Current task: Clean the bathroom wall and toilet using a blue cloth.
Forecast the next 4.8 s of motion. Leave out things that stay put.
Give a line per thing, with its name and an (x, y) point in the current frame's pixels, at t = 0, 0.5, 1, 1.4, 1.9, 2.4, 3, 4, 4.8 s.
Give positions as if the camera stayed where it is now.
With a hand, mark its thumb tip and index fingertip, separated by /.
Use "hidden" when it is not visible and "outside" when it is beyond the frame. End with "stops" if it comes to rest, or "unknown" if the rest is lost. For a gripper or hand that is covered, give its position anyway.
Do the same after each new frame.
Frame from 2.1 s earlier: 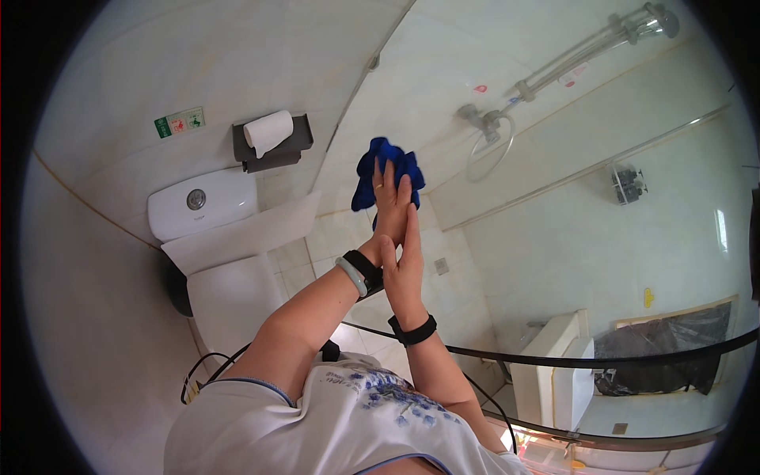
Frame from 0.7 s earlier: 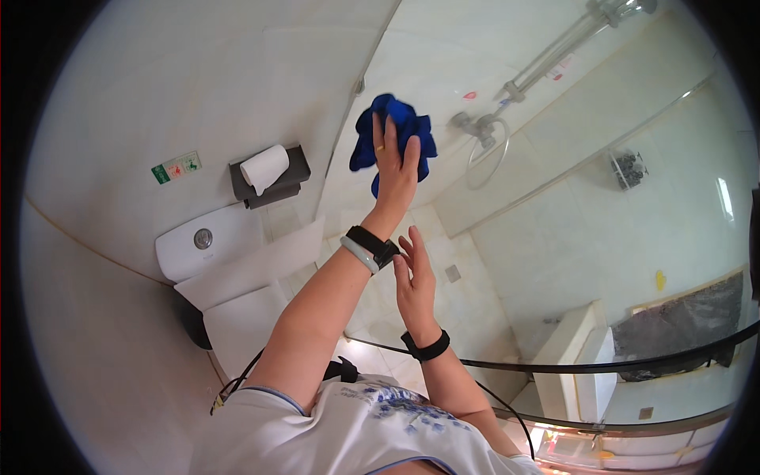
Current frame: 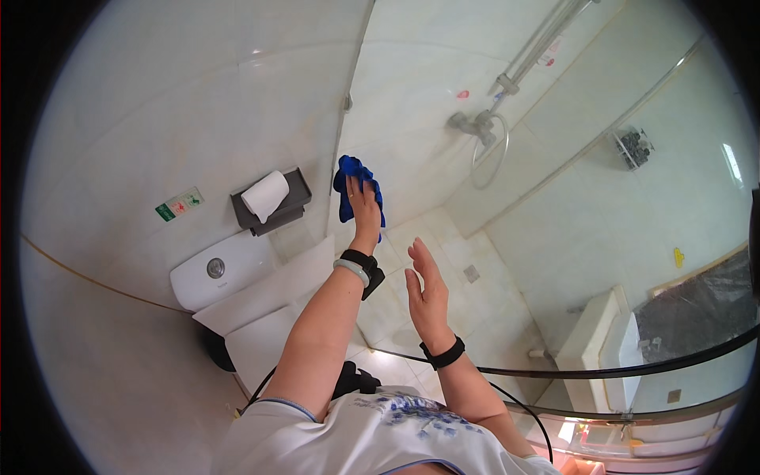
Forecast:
blue cleaning cloth: (360, 191) (365, 141) (351, 140) (344, 175) (371, 162) (358, 210) (343, 177) (365, 206) (351, 242)
left hand: (369, 183)/(355, 169) (380, 135)/(367, 119) (366, 141)/(350, 129) (351, 171)/(339, 165) (385, 162)/(369, 150) (367, 202)/(360, 195) (355, 176)/(343, 168) (381, 209)/(367, 194) (357, 239)/(350, 227)

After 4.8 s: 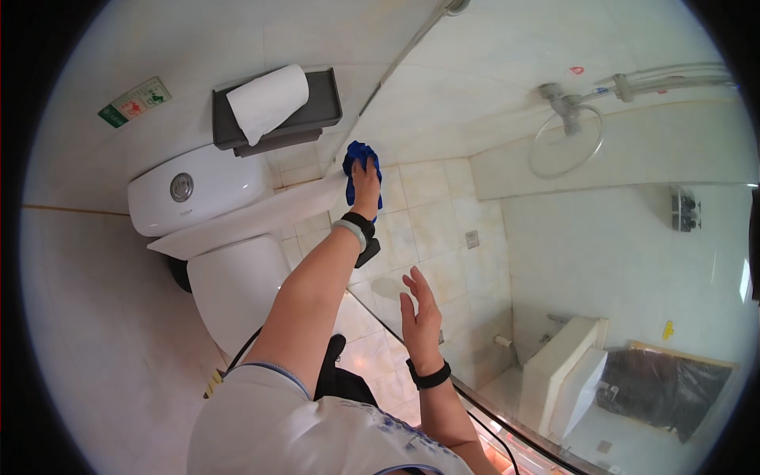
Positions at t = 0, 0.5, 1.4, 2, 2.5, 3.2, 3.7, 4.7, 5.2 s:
blue cleaning cloth: (362, 173) (414, 183) (379, 203) (412, 231) (377, 234) (409, 268) (381, 257) (381, 272) (449, 334)
left hand: (370, 173)/(366, 154) (443, 203)/(426, 168) (396, 192)/(382, 176) (433, 251)/(419, 221) (397, 228)/(383, 211) (426, 287)/(415, 259) (397, 251)/(388, 237) (396, 277)/(391, 261) (465, 353)/(456, 318)
right hand: (404, 295)/(416, 268) (406, 299)/(417, 271) (409, 316)/(423, 290) (410, 330)/(421, 304) (411, 337)/(421, 312) (413, 346)/(420, 323) (414, 355)/(422, 332) (413, 363)/(417, 342) (411, 372)/(414, 358)

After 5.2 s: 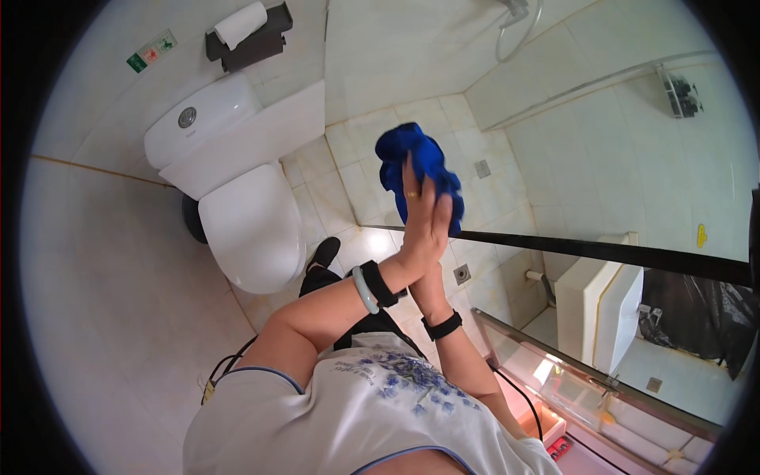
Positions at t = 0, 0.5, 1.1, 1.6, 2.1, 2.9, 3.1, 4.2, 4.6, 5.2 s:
blue cleaning cloth: (418, 173) (380, 194) (445, 194) (393, 202) (377, 228) (366, 134) (370, 151) (355, 100) (351, 117) (358, 125)
left hand: (442, 195)/(423, 156) (394, 195)/(390, 181) (477, 232)/(454, 185) (423, 226)/(394, 202) (395, 230)/(381, 211) (376, 122)/(376, 114) (386, 152)/(377, 137) (370, 101)/(367, 88) (363, 110)/(360, 99) (370, 125)/(365, 113)
right hand: (406, 259)/(408, 243) (413, 263)/(412, 245) (415, 270)/(413, 259) (417, 280)/(416, 265) (410, 286)/(411, 272) (392, 258)/(388, 241) (390, 236)/(389, 211) (380, 191)/(389, 164) (383, 185)/(395, 157) (386, 184)/(395, 159)

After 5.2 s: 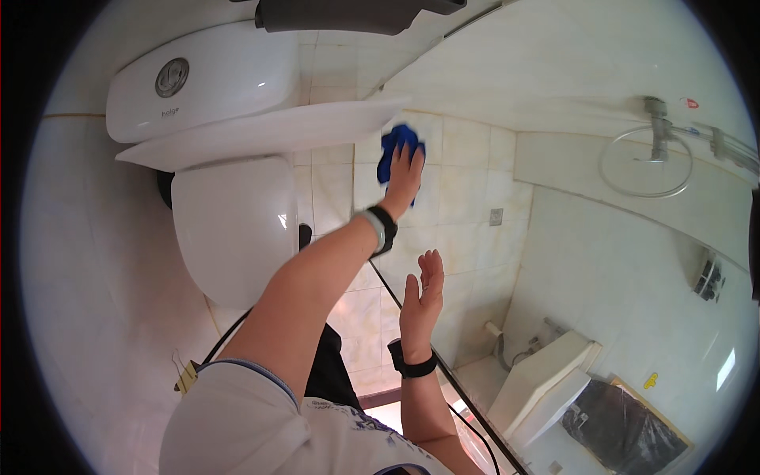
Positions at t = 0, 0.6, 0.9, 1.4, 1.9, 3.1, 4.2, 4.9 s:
blue cleaning cloth: (401, 157) (369, 219) (397, 126) (375, 265) (404, 202) (596, 194) hidden hidden
left hand: (415, 164)/(418, 147) (392, 226)/(394, 205) (407, 128)/(411, 111) (385, 272)/(384, 250) (421, 206)/(420, 192) (612, 173)/(592, 97) unknown
right hand: (411, 278)/(434, 252) (407, 295)/(426, 270) (402, 302)/(419, 277) (395, 309)/(410, 283) (406, 331)/(424, 306) (467, 312)/(567, 285) unknown

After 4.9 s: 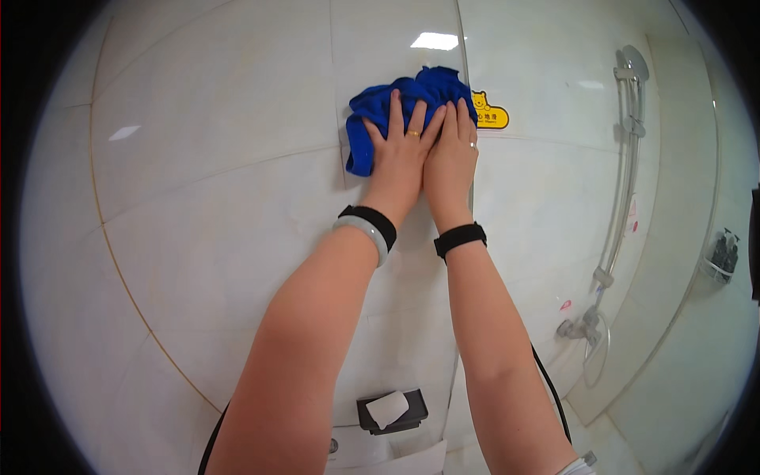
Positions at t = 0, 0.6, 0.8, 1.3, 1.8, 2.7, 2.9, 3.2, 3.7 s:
blue cleaning cloth: (408, 118) (414, 188) (408, 154) (404, 122) (394, 198) (337, 176) (322, 215) (300, 198) (281, 144)
left hand: (430, 147)/(445, 106) (430, 221)/(444, 184) (430, 181)/(443, 146) (423, 156)/(435, 116) (412, 228)/(417, 188) (370, 194)/(366, 156) (357, 231)/(350, 193) (333, 207)/(335, 172) (316, 148)/(310, 116)
right hand: (437, 126)/(454, 102) (440, 204)/(454, 179) (437, 177)/(451, 149) (428, 135)/(444, 111) (415, 211)/(425, 186) (392, 197)/(389, 166) (379, 228)/(371, 200) (349, 210)/(341, 184) (348, 160)/(352, 125)

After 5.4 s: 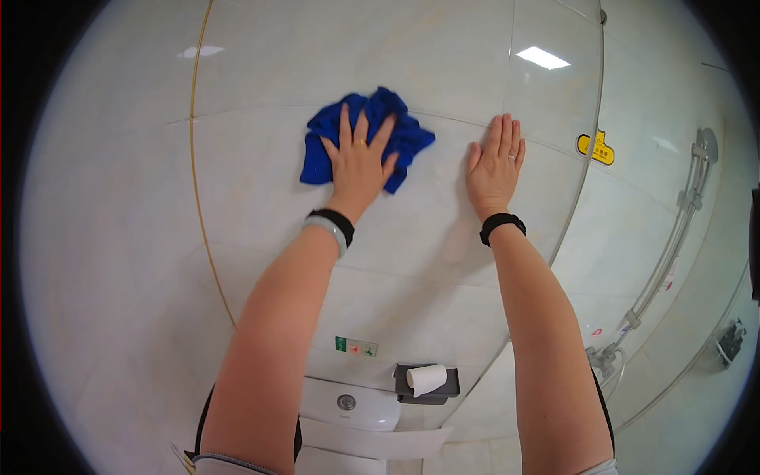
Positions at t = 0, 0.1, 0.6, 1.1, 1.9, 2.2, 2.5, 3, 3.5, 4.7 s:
blue cleaning cloth: (365, 139) (356, 109) (340, 134) (312, 116) (288, 190) (301, 142) (317, 182) (316, 255) (383, 158) (437, 157)
left hand: (393, 155)/(396, 117) (385, 121)/(385, 84) (366, 148)/(364, 112) (339, 123)/(330, 88) (314, 198)/(299, 167) (331, 149)/(318, 113) (343, 194)/(333, 159) (342, 268)/(331, 242) (413, 178)/(420, 140) (461, 179)/(472, 141)

